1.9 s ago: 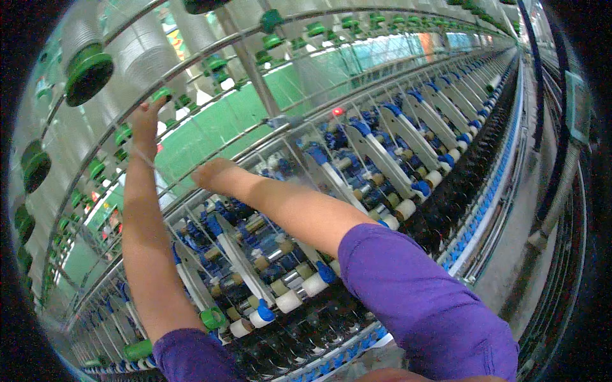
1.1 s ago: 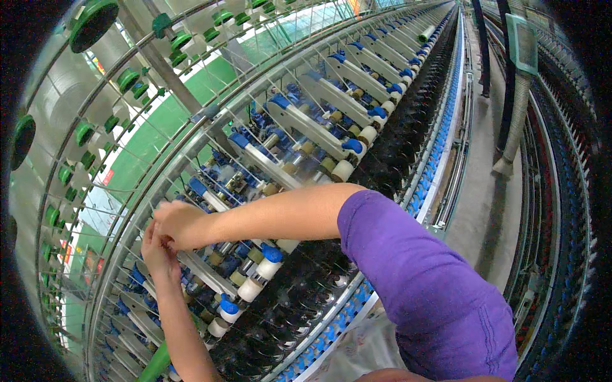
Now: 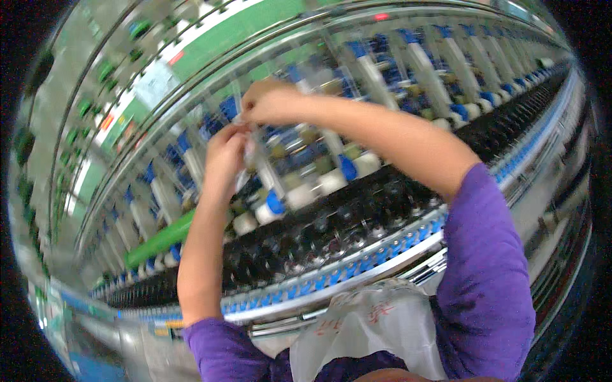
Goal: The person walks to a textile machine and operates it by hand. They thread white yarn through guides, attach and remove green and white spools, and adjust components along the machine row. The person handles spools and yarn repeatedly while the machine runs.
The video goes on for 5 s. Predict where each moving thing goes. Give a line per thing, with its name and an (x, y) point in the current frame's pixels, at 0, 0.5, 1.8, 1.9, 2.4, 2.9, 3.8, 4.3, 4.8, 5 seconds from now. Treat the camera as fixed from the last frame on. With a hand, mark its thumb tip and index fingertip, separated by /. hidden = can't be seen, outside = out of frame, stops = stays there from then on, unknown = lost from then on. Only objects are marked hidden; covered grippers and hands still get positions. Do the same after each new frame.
white roving strand: (241, 124) (253, 127) (262, 94) (256, 95) (261, 116) (267, 121) hidden hidden hidden hidden
left hand: (245, 134)/(250, 129) (264, 139)/(261, 140) (274, 144)/(269, 138) (260, 198)/(258, 198) (314, 346)/(314, 348) (314, 319)/(316, 314) (273, 270)/(269, 256) unknown
right hand: (244, 119)/(255, 118) (248, 124)/(249, 119) (261, 90)/(260, 84) (263, 101)/(262, 96) (269, 117)/(267, 113) (275, 128)/(272, 124) (207, 127)/(210, 118) unknown

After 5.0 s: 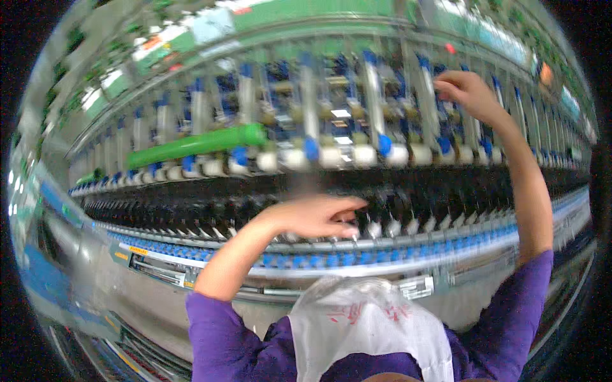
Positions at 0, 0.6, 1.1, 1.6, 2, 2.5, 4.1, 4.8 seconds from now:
white yarn bobbin on maroon tube: (352, 234) (352, 234) (352, 234) (352, 234) (352, 234) (352, 234) (347, 241) (349, 251)
left hand: (353, 235)/(362, 204) (331, 274)/(332, 273) (329, 264)/(328, 267) (329, 269)/(330, 269) (342, 277)/(343, 273) (349, 261)/(349, 248) (358, 247)/(355, 228) (359, 262)/(348, 244)
right hand: (436, 83)/(436, 84) (417, 130)/(425, 135) (412, 129)/(420, 134) (412, 131)/(420, 135) (414, 133)/(421, 135) (415, 135)/(420, 133) (360, 252)/(358, 251) (365, 232)/(368, 237)

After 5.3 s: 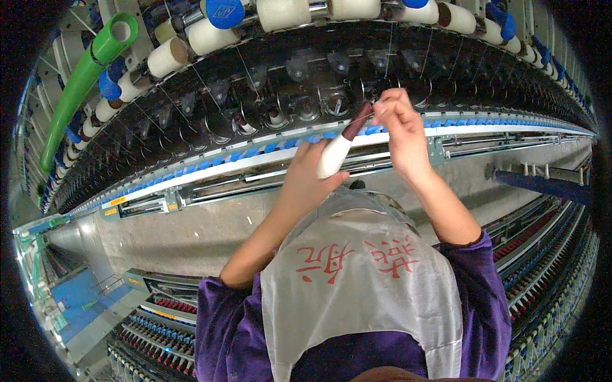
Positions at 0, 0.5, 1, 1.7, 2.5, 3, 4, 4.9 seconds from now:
white yarn bobbin on maroon tube: (342, 143) (265, 164) (277, 152) (328, 146) (335, 163) (254, 150) (313, 157) (236, 208)
left hand: (342, 174)/(329, 144) (278, 180)/(271, 167) (303, 185)/(312, 150) (370, 164)/(367, 145) (397, 194)/(390, 174) (277, 142)/(275, 140) (337, 148)/(338, 138) (237, 191)/(242, 197)
right hand: (375, 110)/(372, 116) (543, 144)/(539, 145) (486, 150)/(480, 155) (374, 183)/(381, 173) (458, 148)/(452, 154) (457, 161)/(450, 159) (343, 168)/(342, 160) (415, 129)/(415, 128)

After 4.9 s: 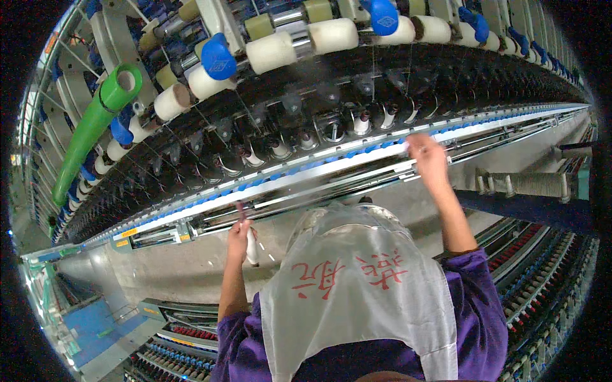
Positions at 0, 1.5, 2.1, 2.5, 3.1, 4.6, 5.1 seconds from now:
white yarn bobbin on maroon tube: (248, 235) (322, 148) (326, 140) (322, 122) (311, 166) hidden (336, 130)
left hand: (248, 219)/(253, 225) (330, 159)/(322, 146) (336, 143)/(324, 132) (330, 120)/(319, 113) (334, 164)/(317, 160) (342, 125)/(331, 110) (339, 173)/(338, 173)
right hand: (410, 144)/(409, 142) (380, 194)/(369, 189) (402, 196)/(389, 190) (417, 199)/(404, 195) (413, 214)/(400, 213) unknown

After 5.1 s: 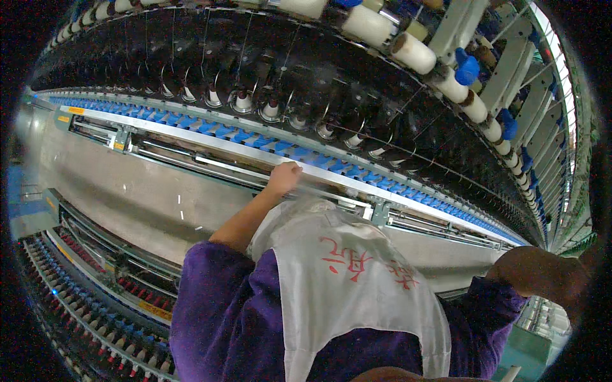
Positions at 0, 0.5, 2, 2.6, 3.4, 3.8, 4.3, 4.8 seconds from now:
white yarn bobbin on maroon tube: (298, 119) (298, 119) (298, 119) (309, 109) (375, 182) (398, 215) (388, 216) (257, 179)
left hand: (300, 170)/(298, 170) (293, 179)/(291, 182) (297, 143)/(302, 125) (323, 105)/(318, 97) (368, 201)/(383, 178) (399, 228)/(400, 211) (370, 221)/(384, 206) (268, 192)/(268, 179)

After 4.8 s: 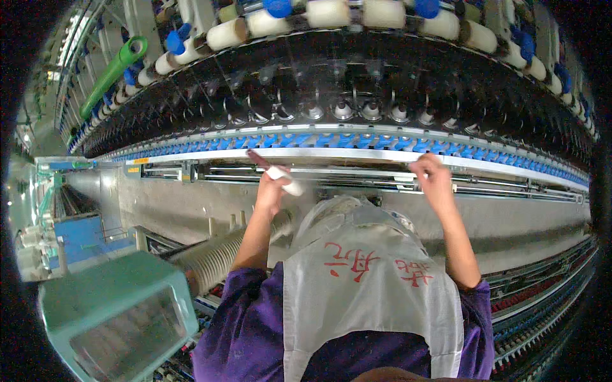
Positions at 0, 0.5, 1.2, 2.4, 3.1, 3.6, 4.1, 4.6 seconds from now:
white yarn bobbin on maroon tube: (275, 174) (222, 158) (222, 158) (280, 98) (287, 112) (287, 112) (287, 112) hidden
left hand: (287, 182)/(286, 171) (211, 155)/(220, 149) (211, 153)/(221, 151) (286, 98)/(279, 95) (314, 156)/(312, 157) (284, 188)/(283, 190) (275, 198)/(275, 197) (267, 186)/(268, 183)
right hand: (414, 169)/(415, 168) (308, 139)/(312, 136) (302, 133)/(297, 117) (290, 190)/(290, 190) (243, 53)/(244, 61) (284, 104)/(285, 101) (270, 1)/(262, 1) (250, 13)/(249, 8)

